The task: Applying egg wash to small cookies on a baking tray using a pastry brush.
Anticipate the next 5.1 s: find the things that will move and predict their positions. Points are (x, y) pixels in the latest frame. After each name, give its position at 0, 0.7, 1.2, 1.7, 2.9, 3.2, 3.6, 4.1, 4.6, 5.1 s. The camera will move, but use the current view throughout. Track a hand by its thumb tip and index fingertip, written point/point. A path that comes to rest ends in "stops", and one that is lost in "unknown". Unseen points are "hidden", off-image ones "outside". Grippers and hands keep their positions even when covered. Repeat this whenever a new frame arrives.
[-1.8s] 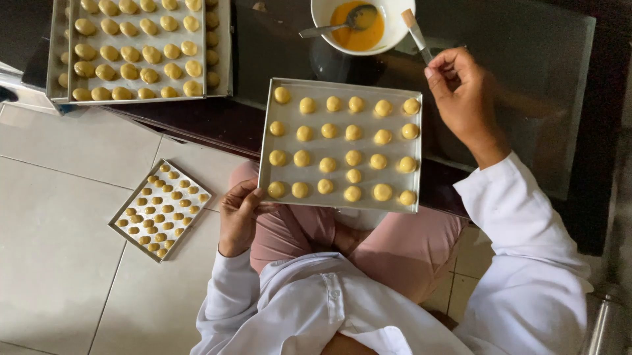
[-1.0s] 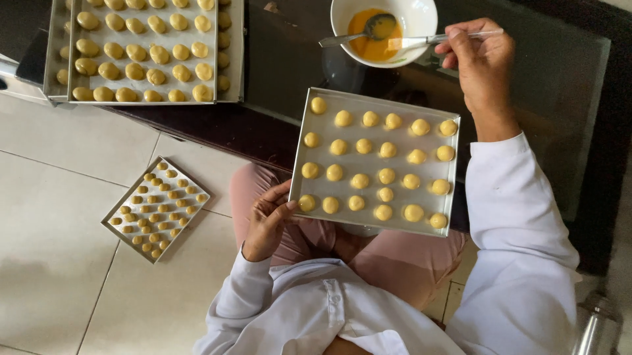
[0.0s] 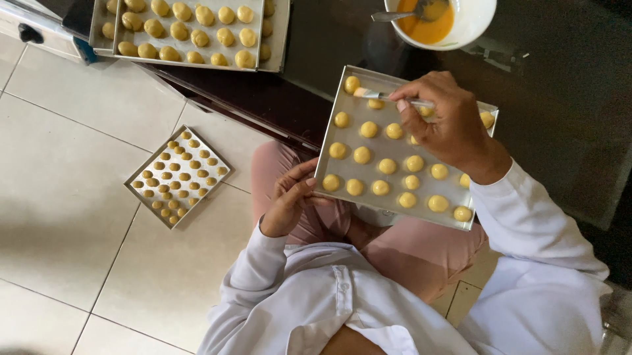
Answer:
metal baking tray of round cookies: (405, 146) (404, 144) (396, 137) (395, 133) (395, 135) (396, 136) (395, 134) stops
pastry brush with clear handle: (397, 99) (401, 82) (486, 25) (488, 26) (401, 101) (409, 94) (399, 84) (417, 81) (478, 20) (510, 27)
left hand: (311, 181)/(318, 161) (312, 181)/(320, 160) (306, 179)/(313, 157) (304, 175)/(311, 155) (305, 179)/(309, 158) (306, 179)/(315, 162) (304, 179)/(312, 162) (300, 180)/(310, 161) (299, 177)/(311, 155) (301, 174)/(308, 155)
right hand: (400, 101)/(395, 100) (408, 87)/(402, 86) (506, 15)/(501, 15) (499, 16)/(498, 17) (403, 108)/(398, 105) (413, 94)/(407, 97) (403, 86)/(396, 87) (421, 78)/(413, 80) (483, 13)/(476, 13) (539, 6)/(529, 20)

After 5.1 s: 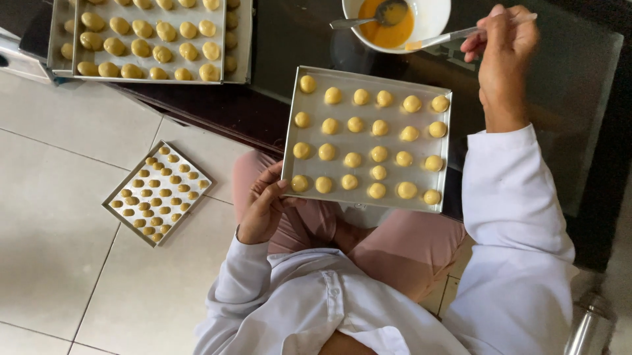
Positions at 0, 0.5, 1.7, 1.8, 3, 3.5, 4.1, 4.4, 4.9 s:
pastry brush with clear handle: (470, 32) (403, 95) (410, 94) (406, 97) (433, 86) (422, 102) (421, 105) (429, 94) (424, 27)
right hand: (494, 12)/(487, 25) (407, 96)/(403, 97) (415, 93)/(407, 99) (412, 93)/(405, 98) (444, 83)/(438, 80) (428, 97)/(421, 104) (429, 101)/(421, 107) (440, 88)/(430, 92) (433, 14)/(429, 20)

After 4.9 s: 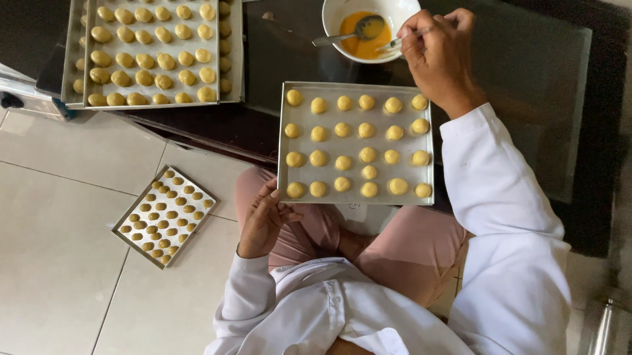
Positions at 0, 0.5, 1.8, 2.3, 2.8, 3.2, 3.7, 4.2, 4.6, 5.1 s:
pastry brush with clear handle: (401, 40) (440, 39) (435, 110) (429, 109) (400, 33) (447, 41) (460, 104) (453, 111) (460, 102) (454, 133)
right hand: (407, 28)/(405, 34) (459, 23)/(454, 31) (444, 104)/(436, 111) (438, 99)/(431, 108) (407, 16)/(403, 21) (465, 27)/(460, 36) (475, 99)/(462, 104) (463, 104)/(456, 111) (478, 98)/(462, 100) (464, 133)/(454, 135)

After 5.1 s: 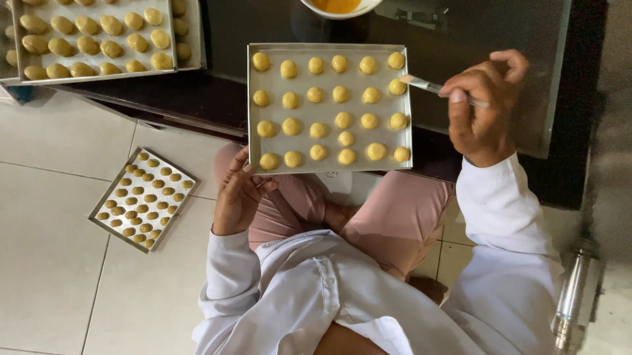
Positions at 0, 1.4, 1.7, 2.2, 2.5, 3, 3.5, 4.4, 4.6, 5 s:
pastry brush with clear handle: (444, 92) (416, 102) (418, 98) (447, 26) outside (416, 13) (376, 92) (351, 105) (349, 97) (329, 106)
left hand: (248, 169)/(254, 146) (252, 169)/(259, 147) (252, 169)/(260, 147) (259, 171)/(262, 145) (261, 170)/(263, 143) stops
right hand: (456, 90)/(445, 94) (423, 97)/(416, 108) (429, 95)/(421, 102) (472, 17)/(460, 16) outside outside/(434, 4) (376, 93)/(379, 92) (350, 101)/(352, 104) (356, 94)/(356, 95) (328, 106)/(327, 107)

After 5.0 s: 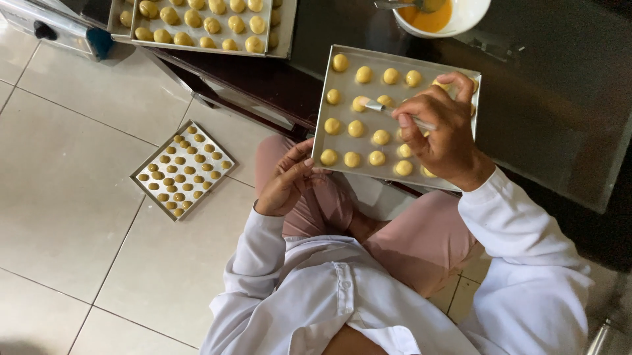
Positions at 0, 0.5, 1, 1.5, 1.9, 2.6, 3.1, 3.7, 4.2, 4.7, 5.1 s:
pastry brush with clear handle: (399, 115) (429, 90) outside (497, 14) (369, 86) (367, 104) (371, 129) (393, 142) (424, 146) (425, 156) (447, 146)
right hand: (400, 115)/(396, 115) (436, 86)/(433, 89) outside outside/(519, 3) (369, 84)/(374, 83) (369, 104)/(371, 105) (371, 131)/(367, 129) (396, 141)/(393, 143) (431, 143)/(424, 144) (435, 159)/(424, 159) (456, 144)/(447, 148)

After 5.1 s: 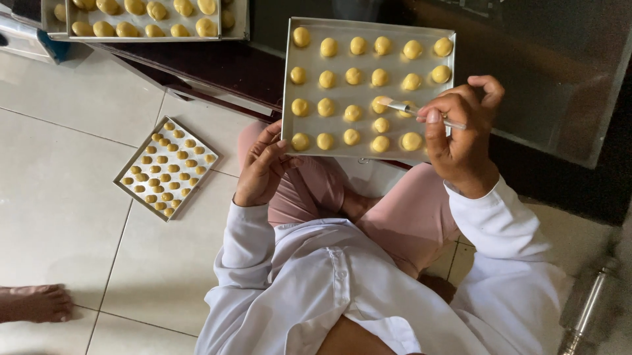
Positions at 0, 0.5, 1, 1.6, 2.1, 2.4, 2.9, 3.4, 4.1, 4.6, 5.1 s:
metal baking tray of round cookies: (367, 89) (361, 86) (358, 84) (357, 84) (357, 85) (357, 85) (358, 86) (355, 86) (351, 84) (354, 83) (359, 81)
pastry brush with clear handle: (423, 114) (425, 121) (425, 127) (422, 130) outside outside outside outside (439, 109) (457, 96) outside
left hand: (281, 144)/(286, 124) (278, 147)/(282, 125) (278, 146)/(281, 123) (275, 147)/(278, 125) (277, 152)/(283, 123) (278, 152)/(283, 123) (276, 151)/(281, 123) (276, 152)/(280, 125) (271, 152)/(274, 127) (272, 149)/(277, 127) (275, 147)/(286, 124)
right hand: (430, 112)/(424, 116) (435, 121)/(425, 122) (439, 129)/(427, 128) (435, 130)/(422, 133) outside outside outside outside (438, 107)/(435, 106) (459, 93)/(453, 93) outside

